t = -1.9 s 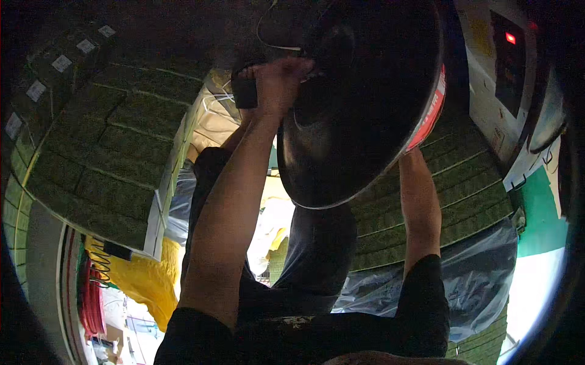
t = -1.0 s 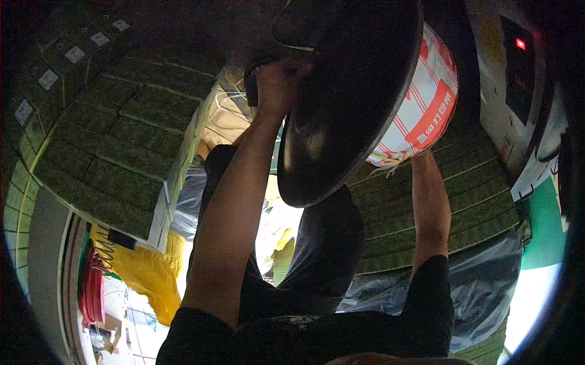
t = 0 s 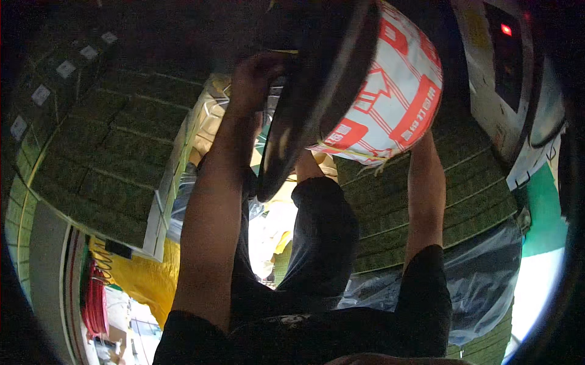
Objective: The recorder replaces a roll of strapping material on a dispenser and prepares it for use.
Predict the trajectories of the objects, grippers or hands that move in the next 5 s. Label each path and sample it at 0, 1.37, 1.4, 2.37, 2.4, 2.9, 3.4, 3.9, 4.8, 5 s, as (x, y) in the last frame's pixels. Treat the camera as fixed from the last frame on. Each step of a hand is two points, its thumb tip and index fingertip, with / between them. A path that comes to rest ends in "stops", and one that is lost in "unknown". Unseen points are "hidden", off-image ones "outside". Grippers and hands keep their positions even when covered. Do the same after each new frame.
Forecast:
black reel flange with spindle: (309, 82) (288, 82) (289, 83) (270, 79) (270, 80) (262, 71) (279, 71) (281, 70) (329, 83) (333, 84)
strapping roll in red and white wrapper: (384, 87) (374, 90) (374, 91) (372, 93) (372, 94) (374, 91) (372, 92) (372, 89) (384, 92) (387, 93)
left hand: (281, 67)/(284, 58) (275, 63)/(278, 56) (277, 61)/(280, 51) (262, 61)/(265, 53) (261, 61)/(266, 55) (258, 59)/(261, 51) (269, 55)/(272, 42) (270, 60)/(272, 47) (295, 57)/(296, 49) (302, 61)/(304, 49)
right hand: (426, 102)/(409, 89) (416, 106)/(398, 91) (415, 106)/(397, 92) (418, 104)/(400, 90) (417, 105)/(399, 90) (418, 103)/(399, 88) (414, 104)/(396, 89) (415, 101)/(397, 86) (417, 101)/(401, 90) (412, 102)/(402, 92)

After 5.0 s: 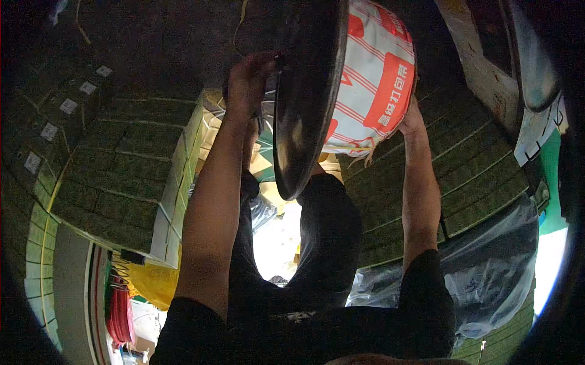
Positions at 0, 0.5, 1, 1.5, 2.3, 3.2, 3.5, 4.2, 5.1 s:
black reel flange with spindle: (308, 82) (320, 79) (303, 88) (296, 83) (300, 86) (316, 90) (312, 66) (282, 64) (310, 62)
strapping roll in red and white wrapper: (368, 80) (384, 81) (365, 81) (357, 78) (363, 77) (381, 74) (377, 70) (349, 83) (330, 61)
left hand: (273, 66)/(274, 53) (276, 64)/(276, 53) (289, 71)/(284, 57) (284, 74)/(280, 63) (280, 80)/(275, 68) (293, 72)/(286, 64) (331, 146)/(285, 71) (290, 164)/(290, 120) (224, 77)/(241, 71)
right hand: (398, 85)/(388, 76) (410, 83)/(394, 72) (393, 86)/(382, 80) (386, 84)/(376, 80) (390, 75)/(381, 76) (394, 72)/(382, 70) (395, 69)/(382, 67) (383, 61)/(370, 55) (265, 92)/(299, 51)

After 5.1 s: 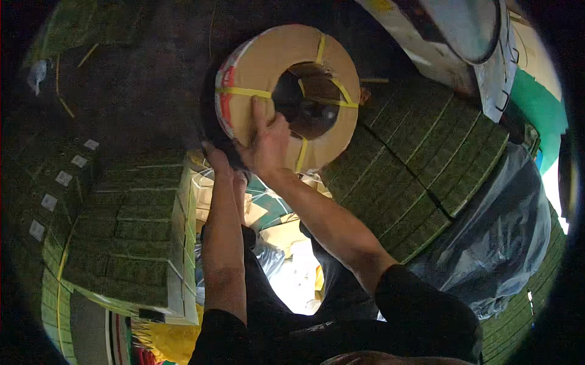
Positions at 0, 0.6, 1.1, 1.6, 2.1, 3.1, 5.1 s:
strapping roll in red and white wrapper: (291, 99) (276, 103) (274, 112) (279, 113) (292, 115) hidden hidden
black reel disc with center hole: (462, 20) (462, 20) (462, 20) (462, 20) outside (306, 153) (279, 111)
left hand: (202, 137)/(216, 129) (246, 115)/(198, 103) (242, 133)/(200, 112) (246, 132)/(207, 104) (261, 82)/(234, 68) (173, 169)/(185, 187) (234, 139)/(194, 122)
right hand: (241, 141)/(260, 97) (309, 128)/(343, 105) (309, 124)/(348, 97) (311, 133)/(351, 117) (481, 65)/(449, 48) (391, 173)/(369, 173) (299, 184)/(296, 185)

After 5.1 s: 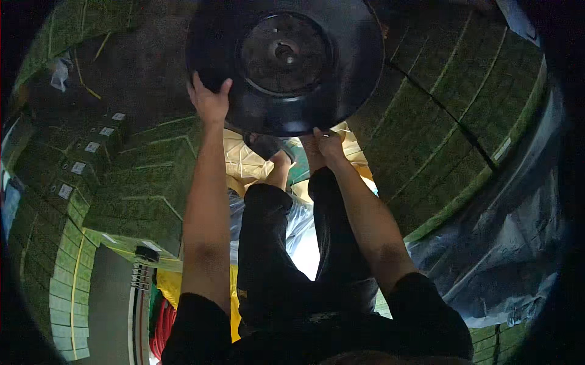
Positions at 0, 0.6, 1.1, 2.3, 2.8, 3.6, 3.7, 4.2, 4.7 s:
metal coil spring: (143, 273) (143, 273) (143, 273) (142, 274) (275, 90) (280, 49) (281, 51) (283, 56) hidden
black locking knob: (146, 254) (146, 254) (146, 254) hidden (368, 82) (290, 55) stops
left hand: (232, 81)/(194, 73) (248, 92)/(198, 81) (294, 136)/(280, 126) (153, 262)/(134, 276) (297, 100)/(257, 77) (280, 69)/(268, 41) (288, 69)/(276, 41) (291, 70)/(278, 42) (294, 67)/(280, 44)
right hand: (317, 128)/(316, 130) (320, 55)/(330, 22) (310, 9)/outside (169, 255)/(141, 249) (347, 68)/(382, 65) (285, 67)/(296, 34) (290, 67)/(300, 34) (297, 69)/(291, 39) (301, 66)/(290, 38)

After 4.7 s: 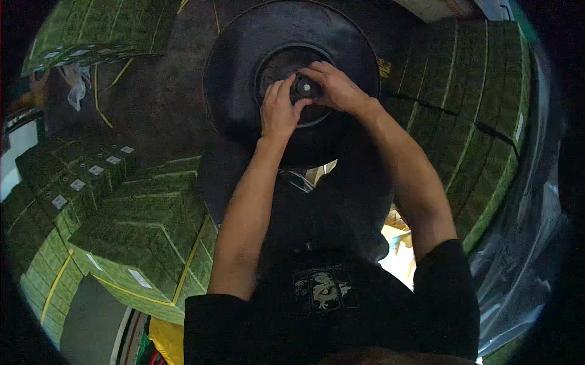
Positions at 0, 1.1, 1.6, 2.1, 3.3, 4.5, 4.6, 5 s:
black reel flange with spindle: hidden hidden hidden hidden (231, 150) (302, 148) (297, 144) (304, 151)
strapping roll in red and white wrapper: hidden hidden hidden hidden (256, 130) (324, 108) (323, 107) (322, 103)
black reel disc with center hole: (292, 82) (292, 82) (292, 82) (292, 82) (316, 109) (330, 55) stops
black locking knob: (305, 88) (309, 86) (308, 86) (308, 86) (346, 91) (352, 38) (349, 36) (347, 30)
left hand: (307, 100)/(292, 76) (293, 92)/(308, 70) (313, 103)/(289, 77) (295, 102)/(302, 72) (286, 143)/(276, 147) (315, 144)/(287, 150) (318, 147)/(290, 156) (311, 143)/(284, 153)
right hand: (314, 99)/(302, 69) (300, 101)/(315, 74) (318, 96)/(301, 67) (308, 101)/(314, 72) (342, 181)/(327, 146) (378, 85)/(376, 69) (378, 89)/(375, 70) (380, 87)/(372, 68)

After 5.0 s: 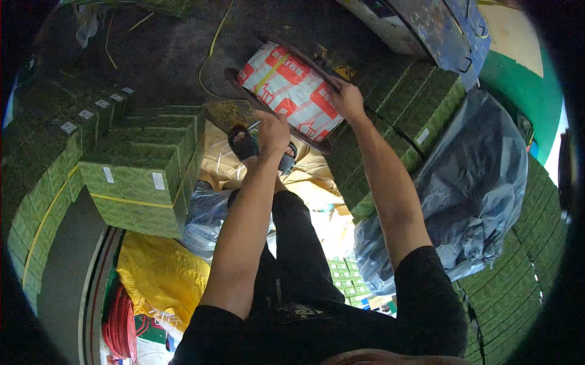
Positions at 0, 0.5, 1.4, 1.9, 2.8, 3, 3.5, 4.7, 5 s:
black reel flange with spindle: (274, 116) (269, 115) (253, 126) (265, 115) (265, 115) hidden hidden hidden hidden
strapping roll in red and white wrapper: (292, 89) (291, 91) (270, 94) (290, 90) (290, 90) (290, 90) hidden hidden hidden
black reel disc with center hole: (306, 62) (302, 60) (293, 73) (313, 78) (313, 78) hidden hidden hidden hidden
black locking knob: (320, 55) (315, 60) (304, 72) hidden hidden hidden hidden hidden hidden
scissors with green and yellow handles: hidden hidden hidden hidden hidden hidden hidden (464, 244) (461, 231)
left hand: (281, 112)/(263, 114) (286, 117)/(268, 120) (259, 123)/(254, 128) (229, 197)/(219, 197) (321, 235)/(310, 228) (350, 246)/(330, 239) (382, 269)/(378, 265) (380, 282)/(377, 279) (366, 298)/(366, 296)
right hand: (329, 90)/(329, 77) (334, 93)/(332, 81) (329, 113)/(336, 100) (340, 272)/(341, 265) (313, 289)/(306, 288) (328, 299)/(318, 294) (324, 298)/(320, 295) (458, 247)/(459, 244) (458, 234)/(461, 230)

